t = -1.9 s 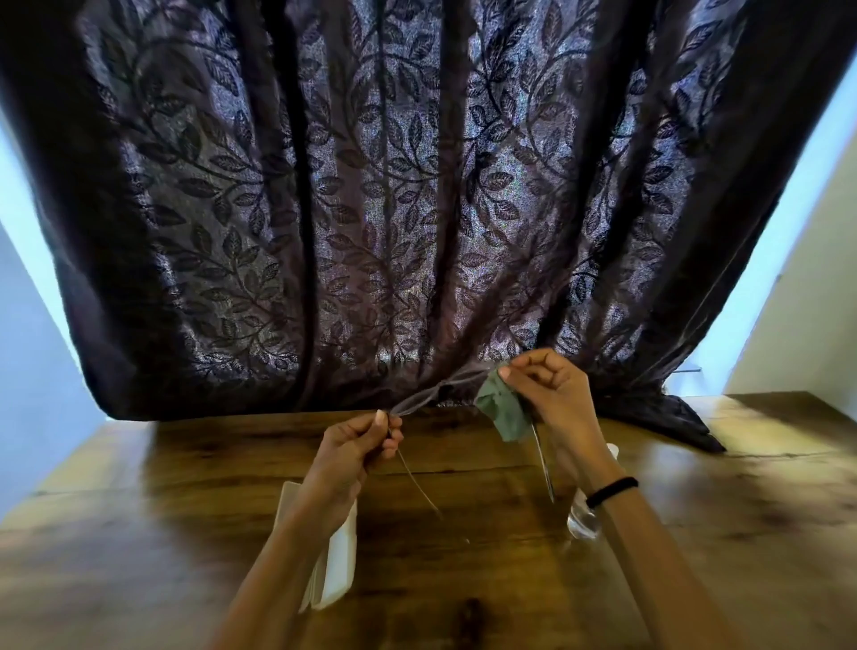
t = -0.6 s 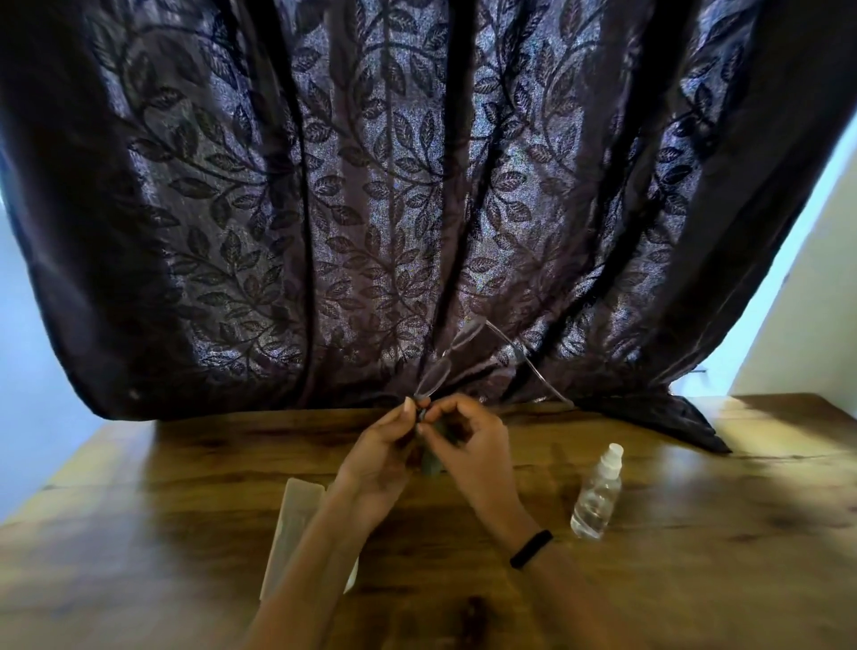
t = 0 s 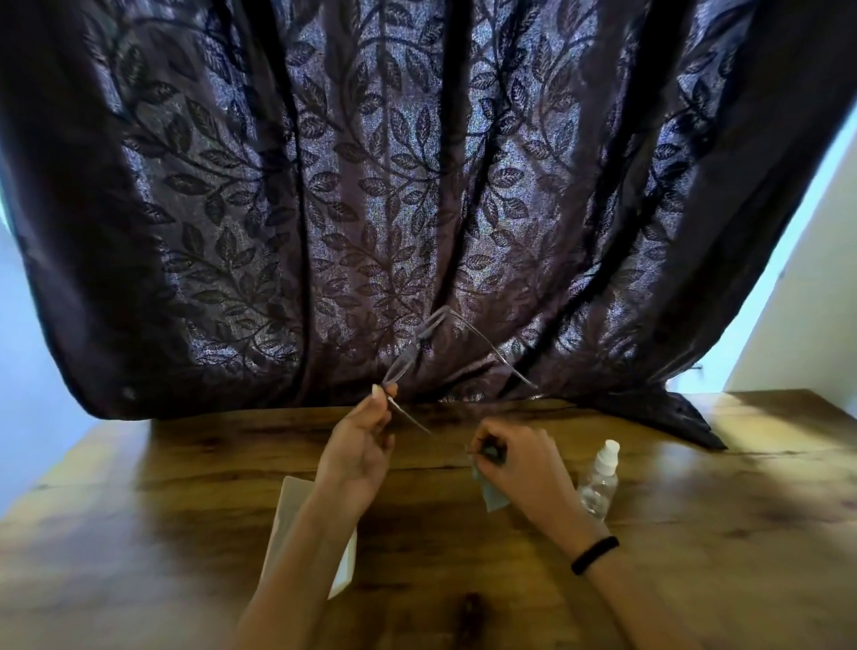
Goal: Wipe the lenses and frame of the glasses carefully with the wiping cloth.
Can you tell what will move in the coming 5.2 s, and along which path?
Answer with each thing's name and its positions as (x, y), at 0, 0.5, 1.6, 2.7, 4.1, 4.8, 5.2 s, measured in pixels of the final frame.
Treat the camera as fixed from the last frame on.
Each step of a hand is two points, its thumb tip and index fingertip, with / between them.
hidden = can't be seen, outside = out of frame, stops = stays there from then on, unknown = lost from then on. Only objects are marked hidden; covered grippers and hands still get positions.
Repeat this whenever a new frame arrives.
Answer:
thin-framed eyeglasses: (416, 343) (450, 351) (419, 349) (379, 354) (439, 392) (445, 436) (444, 445)
green wiping cloth: (491, 480) (435, 451) (506, 479) (454, 477) (492, 493) stops
left hand: (384, 387)/(397, 387) (425, 402)/(442, 406) (386, 395)/(399, 393) (346, 396)/(359, 399) (379, 418)/(396, 428) (388, 434)/(382, 403) (387, 438)/(387, 419)
right hand: (467, 454)/(471, 455) (425, 416)/(439, 413) (492, 454)/(508, 452) (455, 431)/(458, 438) (501, 378)/(486, 388) (498, 402)/(509, 384) (501, 424)/(500, 405)

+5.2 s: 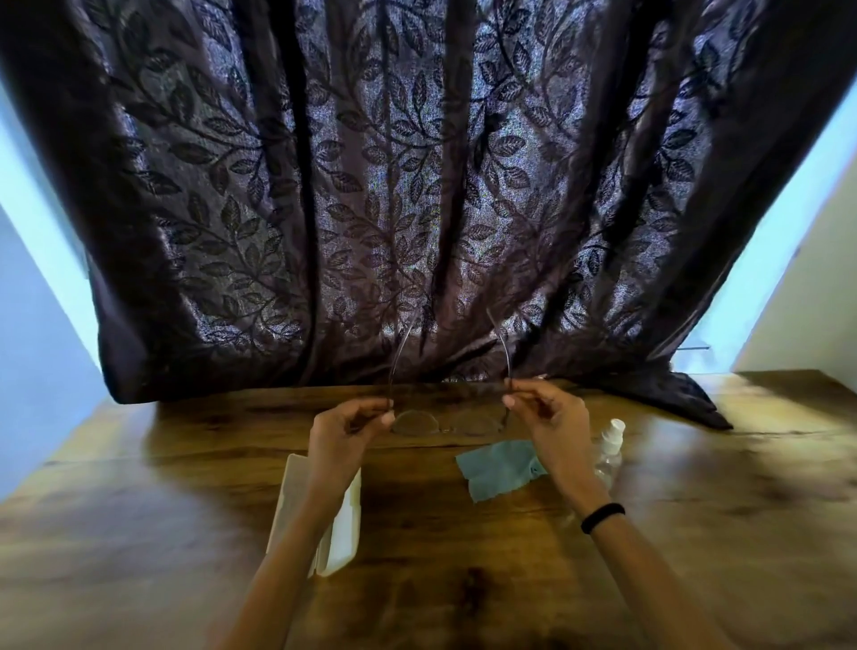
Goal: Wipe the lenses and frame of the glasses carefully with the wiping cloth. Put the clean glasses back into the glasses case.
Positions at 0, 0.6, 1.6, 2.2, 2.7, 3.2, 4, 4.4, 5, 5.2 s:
thin-framed eyeglasses: (447, 423) (439, 421) (446, 419) (417, 432) (321, 471) (334, 485) (350, 493) (350, 492) (343, 495) (341, 495)
translucent plastic glasses case: (323, 517) (323, 517) (323, 517) (323, 517) (323, 517) (323, 517) (319, 499) (321, 491) stops
left hand: (390, 417)/(390, 397) (389, 406)/(385, 386) (387, 428)/(397, 415) (378, 479)/(390, 467) (307, 528)/(312, 520) (309, 518)/(320, 519) (341, 550)/(330, 485) (327, 557)/(340, 507) (313, 564)/(312, 528) (310, 581)/(307, 535)
right hand: (505, 402)/(504, 384) (480, 420)/(459, 406) (497, 423)/(496, 411) (454, 400)/(448, 393) (326, 411)/(319, 413) (344, 437)/(338, 442) (370, 455)/(364, 451) (378, 462)/(371, 454) stops

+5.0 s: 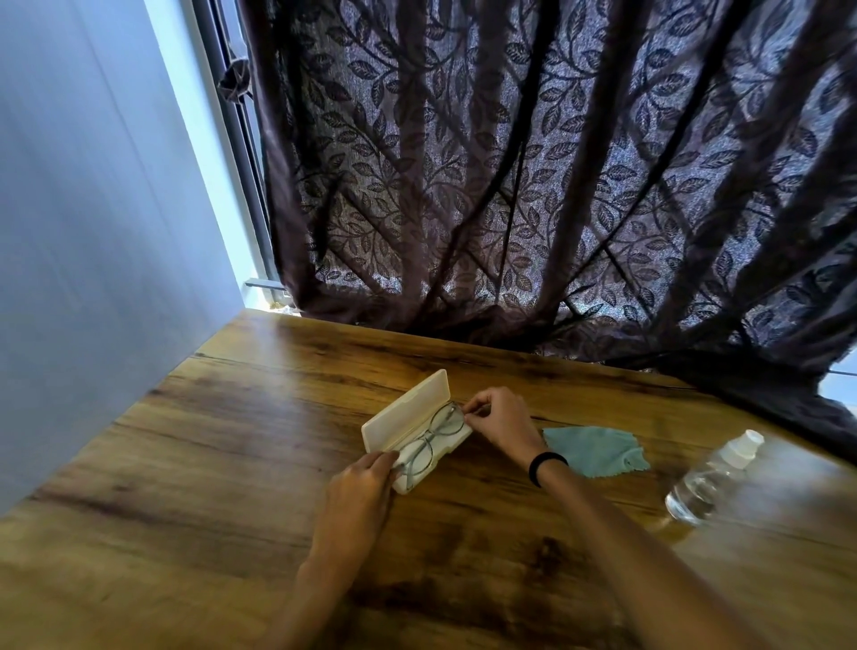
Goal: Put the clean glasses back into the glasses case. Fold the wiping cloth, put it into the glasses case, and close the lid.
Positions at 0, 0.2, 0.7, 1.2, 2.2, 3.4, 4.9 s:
thin-framed eyeglasses: (430, 438) (428, 438) (426, 438) (427, 440) (429, 439) (459, 434) (459, 434)
green wiping cloth: (596, 450) (596, 450) (596, 450) (596, 450) (596, 450) (610, 446) (578, 404)
translucent plastic glasses case: (418, 429) (416, 430) (417, 427) (418, 429) (415, 425) (443, 421) (443, 421)
left hand: (398, 490)/(401, 460) (393, 505)/(396, 465) (407, 480)/(397, 456) (405, 473)/(401, 447) (399, 472)/(400, 446) (584, 468)/(581, 447) (522, 382)/(525, 383)
right hand: (463, 414)/(461, 409) (463, 415)/(462, 411) (461, 416)/(464, 416) (458, 418)/(466, 423) (460, 408)/(465, 415) (603, 469)/(599, 454) (616, 415)/(610, 401)

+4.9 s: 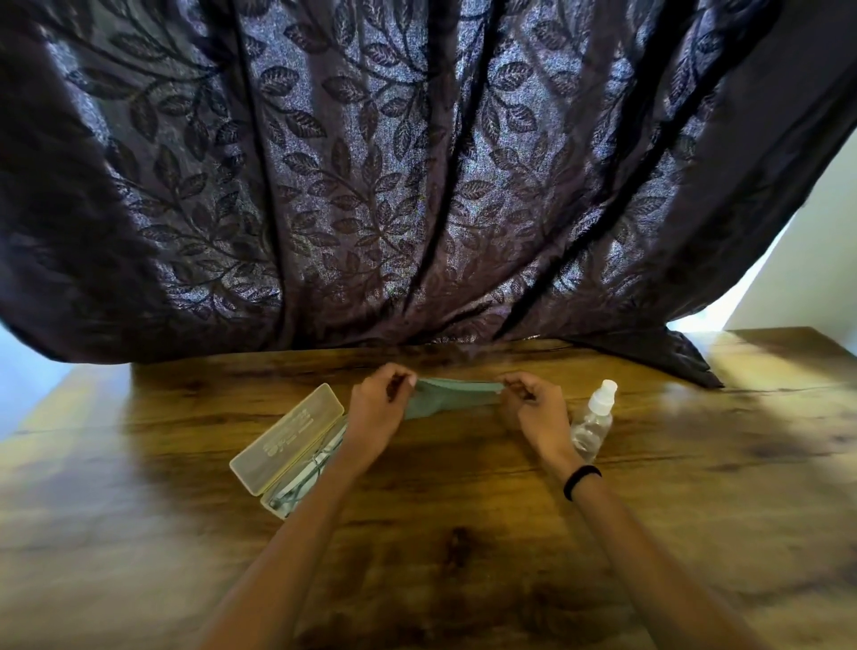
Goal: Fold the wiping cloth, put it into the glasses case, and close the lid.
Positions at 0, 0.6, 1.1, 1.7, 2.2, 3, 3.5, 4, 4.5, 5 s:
green wiping cloth: (453, 394) (450, 454) (459, 464) (459, 457) (461, 447) (457, 363) (455, 431) (456, 463) (455, 445) (457, 442)
left hand: (410, 378)/(413, 378) (414, 464)/(425, 448) (427, 440)/(425, 436) (433, 459)/(436, 452) (442, 432)/(443, 422) (421, 316)/(420, 317) (430, 461)/(438, 444) (436, 501)/(440, 488) (422, 421)/(424, 405) (425, 429)/(422, 401)
right hand: (501, 390)/(494, 378) (501, 466)/(486, 456) (506, 453)/(493, 442) (479, 464)/(481, 459) (475, 395)/(474, 398) (495, 327)/(489, 327) (499, 449)/(485, 442) (508, 508)/(491, 503) (494, 416)/(479, 415) (492, 420)/(489, 408)

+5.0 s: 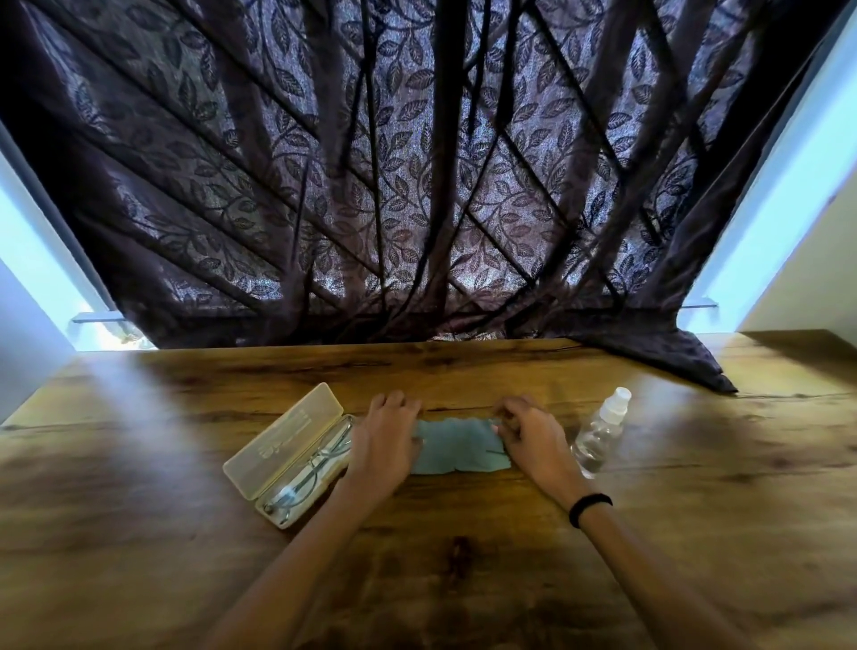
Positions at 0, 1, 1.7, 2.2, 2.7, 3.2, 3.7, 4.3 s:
green wiping cloth: (459, 446) (453, 447) (429, 450) (429, 449) (437, 469) (426, 466) (459, 458) (473, 461)
left hand: (426, 433)/(424, 403) (446, 503)/(444, 461) (416, 496)/(425, 470) (419, 480)/(430, 452) (436, 483)/(434, 443) (396, 472)/(407, 443) (419, 467)/(429, 437) (453, 461)/(473, 441)
right hand: (496, 424)/(493, 412) (496, 448)/(498, 450) (445, 454)/(436, 432) (458, 468)/(448, 458) (455, 485)/(446, 461) (422, 498)/(415, 481) (495, 444)/(489, 442) (494, 446)/(487, 443)

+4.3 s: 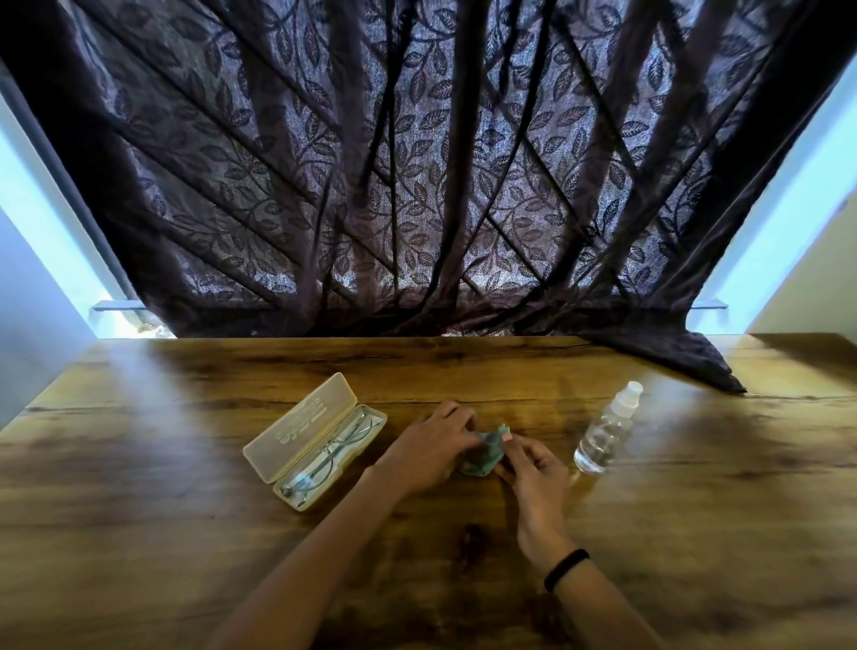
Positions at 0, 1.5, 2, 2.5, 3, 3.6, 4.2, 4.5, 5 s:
green wiping cloth: (485, 452) (450, 457) (456, 443) (456, 450) (376, 412) (326, 442) (324, 444) (324, 444) hidden
translucent plastic glasses case: (315, 441) (315, 441) (315, 441) (315, 441) (315, 441) (316, 440) (313, 442) (315, 443) (333, 448)
left hand: (465, 451)/(485, 432) (436, 477)/(446, 459) (440, 425)/(442, 416) (444, 443)/(436, 424) (365, 418)/(349, 405) (298, 436)/(283, 421) (261, 411)/(285, 427) (277, 413)/(290, 418) (332, 458)/(321, 440)
right hand: (506, 437)/(499, 434) (471, 476)/(456, 464) (473, 432)/(466, 423) (464, 452)/(469, 444) (390, 403)/(397, 384) (334, 412)/(340, 394) (321, 364)/(331, 351) (316, 368)/(324, 372) (357, 397)/(361, 395)

